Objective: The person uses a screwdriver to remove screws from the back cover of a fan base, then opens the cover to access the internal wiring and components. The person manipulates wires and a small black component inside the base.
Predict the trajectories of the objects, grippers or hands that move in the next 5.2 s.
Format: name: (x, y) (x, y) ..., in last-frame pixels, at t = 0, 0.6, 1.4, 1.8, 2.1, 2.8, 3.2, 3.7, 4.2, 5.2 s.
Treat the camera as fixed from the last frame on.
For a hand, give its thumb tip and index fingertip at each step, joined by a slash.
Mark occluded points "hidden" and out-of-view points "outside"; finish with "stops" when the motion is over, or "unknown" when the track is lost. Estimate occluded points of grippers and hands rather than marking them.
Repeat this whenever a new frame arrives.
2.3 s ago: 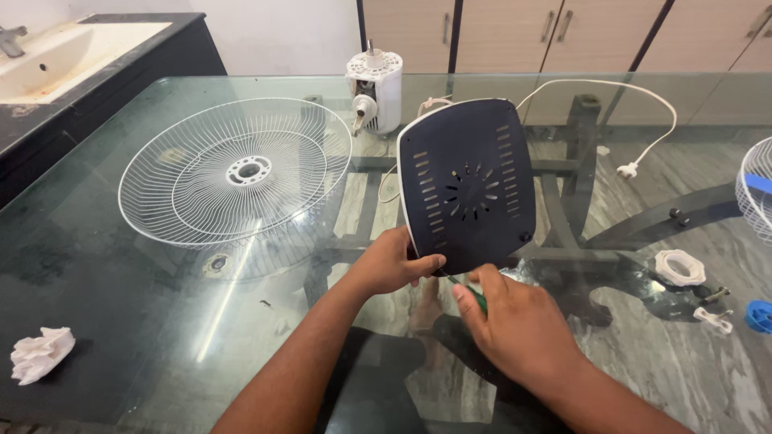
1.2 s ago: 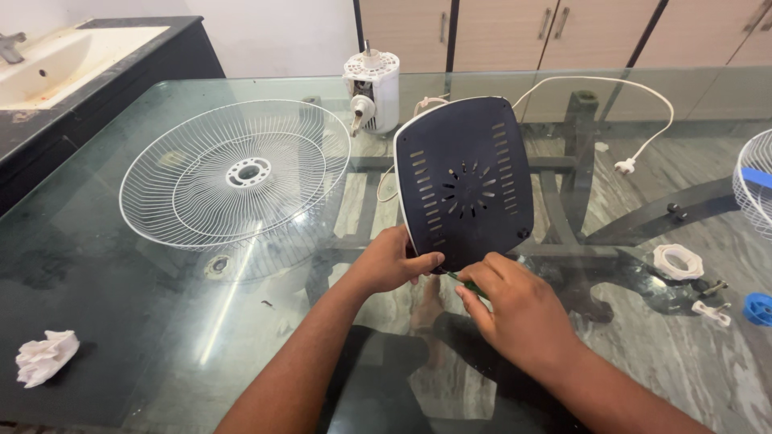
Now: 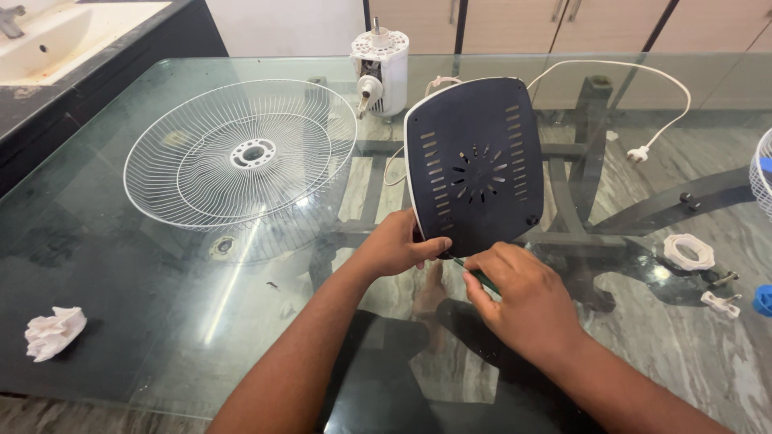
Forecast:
green-handled screwdriver: (479, 276) (479, 276) (476, 277) (480, 275) (482, 283) (490, 219) (474, 224) (480, 220) (519, 241) (498, 269)
left hand: (447, 243)/(439, 239) (448, 242)/(439, 239) (447, 243)/(437, 239) (448, 243)/(439, 238) (449, 243)/(440, 238) (445, 228)/(446, 235) (445, 229)/(447, 238) (447, 230)/(445, 239) (452, 248)/(447, 234) (449, 247)/(441, 241)
right hand: (468, 279)/(474, 268) (468, 279)/(474, 267) (467, 282)/(467, 269) (470, 278)/(475, 265) (471, 286)/(465, 274) (456, 262)/(467, 246) (456, 265)/(459, 248) (459, 264)/(461, 247) (505, 234)/(486, 224) (485, 264)/(486, 258)

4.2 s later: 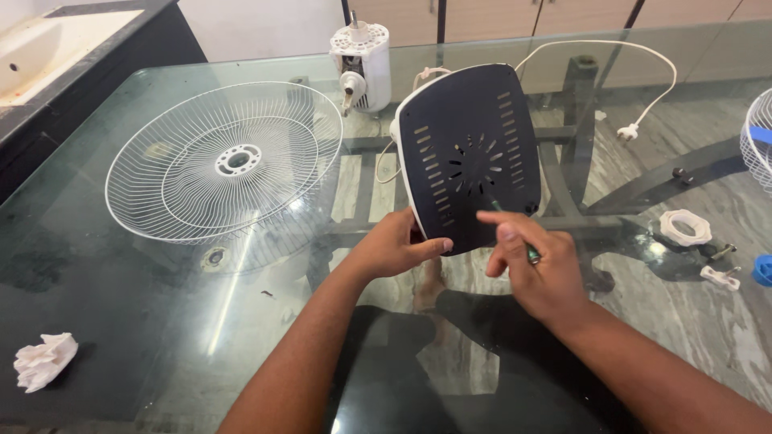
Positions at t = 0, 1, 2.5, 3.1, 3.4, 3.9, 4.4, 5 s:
green-handled screwdriver: (516, 234) (497, 263) (491, 265) (484, 271) (483, 275) (484, 274) (499, 272) (485, 272)
right hand: (502, 228)/(482, 217) (483, 259)/(484, 253) (480, 268)/(483, 257) (480, 283)/(470, 268) (463, 290)/(459, 258) (472, 282)/(472, 269) (466, 260)/(484, 232) (472, 279)/(471, 266)

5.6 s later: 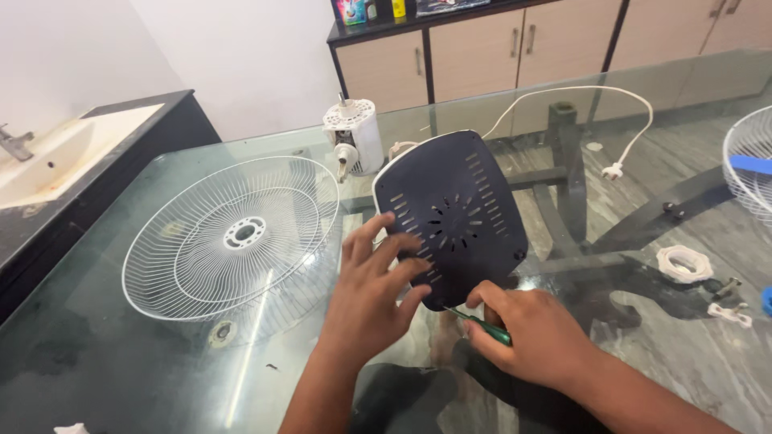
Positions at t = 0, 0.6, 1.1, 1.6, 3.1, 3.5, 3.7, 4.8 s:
fan base with dark vented cover: (450, 221) (445, 213) (435, 210) (435, 209) (434, 210) (434, 209) (438, 212) (447, 204)
green-handled screwdriver: (485, 325) (471, 321) (465, 323) (467, 316) (460, 316) (470, 313) (490, 295) (483, 285)
left hand: (423, 294)/(424, 272) (426, 311)/(437, 298) (423, 304)/(433, 295) (425, 305)/(431, 295) (420, 307)/(429, 294) (424, 305)/(430, 292) (426, 290)/(432, 275) (451, 303)/(455, 291)
right hand: (469, 330)/(475, 308) (459, 325)/(470, 316) (453, 330)/(453, 313) (455, 323)/(454, 307) (453, 325)/(452, 309) (458, 316)/(456, 301) (478, 297)/(472, 283) (457, 301)/(461, 281)

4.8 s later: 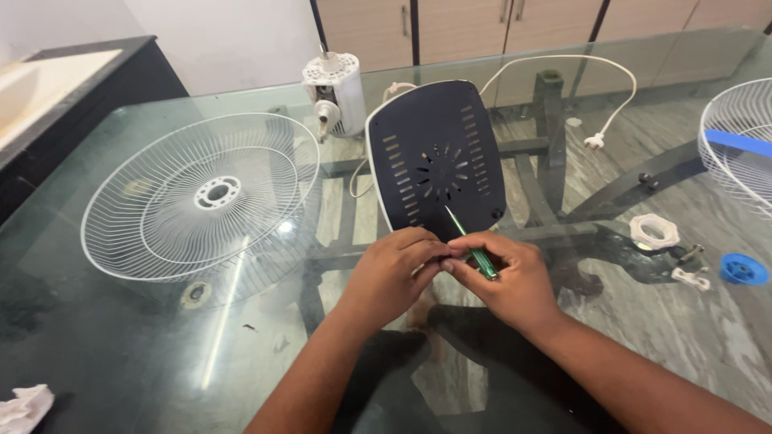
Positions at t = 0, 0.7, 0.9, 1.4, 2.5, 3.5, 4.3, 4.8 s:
green-handled screwdriver: (473, 247) (472, 242) (472, 242) (474, 232) (471, 235) (473, 233) (685, 161) (694, 158)
small black rubber foot with screw: (444, 257) (451, 253) (451, 253) (447, 250) (455, 250) (454, 253) (656, 175) (682, 183)
left hand: (442, 266)/(446, 253) (446, 261)/(448, 250) (445, 259)/(445, 251) (443, 257)/(443, 247) (444, 254)/(445, 239) (441, 254)/(440, 243) (438, 255)/(432, 241) (436, 241)/(430, 223)
right hand: (448, 264)/(451, 244) (461, 259)/(455, 247) (460, 261)/(456, 248) (453, 264)/(453, 245) (456, 258)/(460, 245) (459, 254)/(465, 251) (658, 180)/(667, 172) (689, 189)/(688, 179)

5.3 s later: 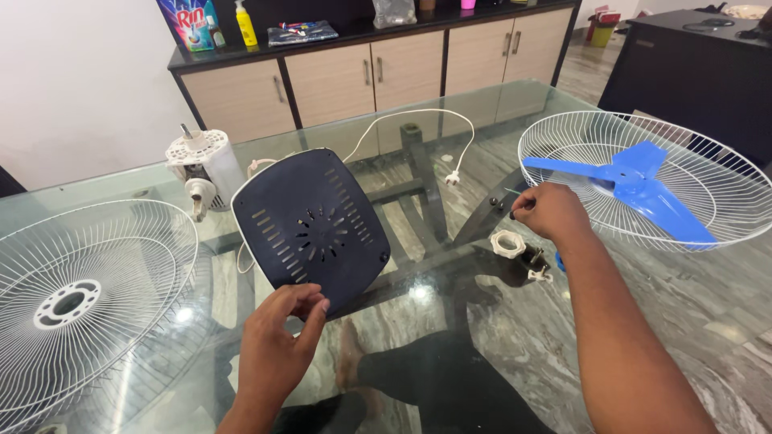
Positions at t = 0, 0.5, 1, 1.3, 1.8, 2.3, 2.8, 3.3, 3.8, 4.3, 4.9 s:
green-handled screwdriver: (515, 192) (511, 196) (482, 180) (416, 252) (419, 259) (423, 260) (405, 247) (382, 270) (430, 228) (396, 251) (414, 258)
left hand: (323, 304)/(316, 290) (322, 301)/(315, 287) (291, 285)/(293, 281) (277, 294)/(230, 273) (297, 301)/(289, 287) (292, 296)/(272, 273) (292, 297)/(281, 279) (296, 294)/(287, 273) (295, 294)/(284, 276) (296, 295)/(283, 277) (297, 291)/(293, 281)
right hand: (518, 215)/(517, 209) (511, 216)/(510, 210) (480, 189)/(470, 179) (411, 258)/(413, 239) (409, 264)/(412, 253) (403, 263)/(411, 269) (387, 251)/(392, 240) (370, 277)/(373, 264) (419, 224)/(420, 221) (387, 256)/(379, 238) (406, 268)/(404, 257)

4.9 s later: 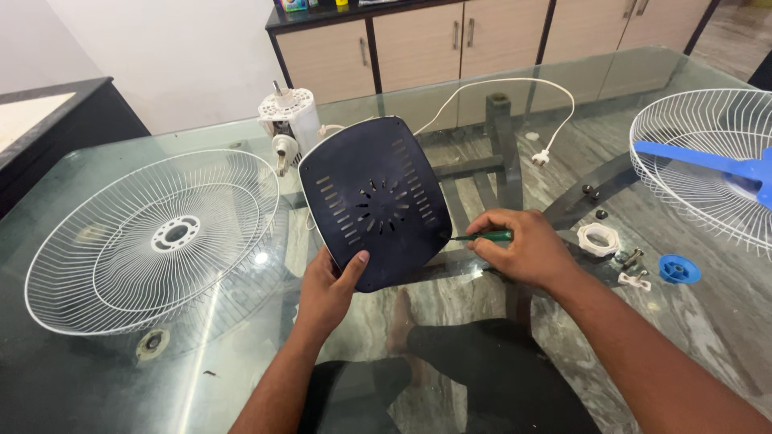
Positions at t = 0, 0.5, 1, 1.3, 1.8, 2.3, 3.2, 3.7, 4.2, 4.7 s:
left hand: (363, 254)/(359, 244) (363, 254)/(361, 246) (365, 253)/(360, 245) (364, 253)/(361, 245) (373, 257)/(371, 249) (372, 262)/(371, 252) (370, 263)/(371, 255) (369, 265)/(367, 255) stops
right hand: (476, 246)/(474, 234) (474, 243)/(474, 230) (478, 232)/(481, 241) (473, 229)/(481, 246) (470, 233)/(472, 253) (468, 241)/(474, 261) (468, 250)/(467, 239) (467, 243)/(479, 243) (467, 252)/(465, 242) (468, 246)/(470, 235)

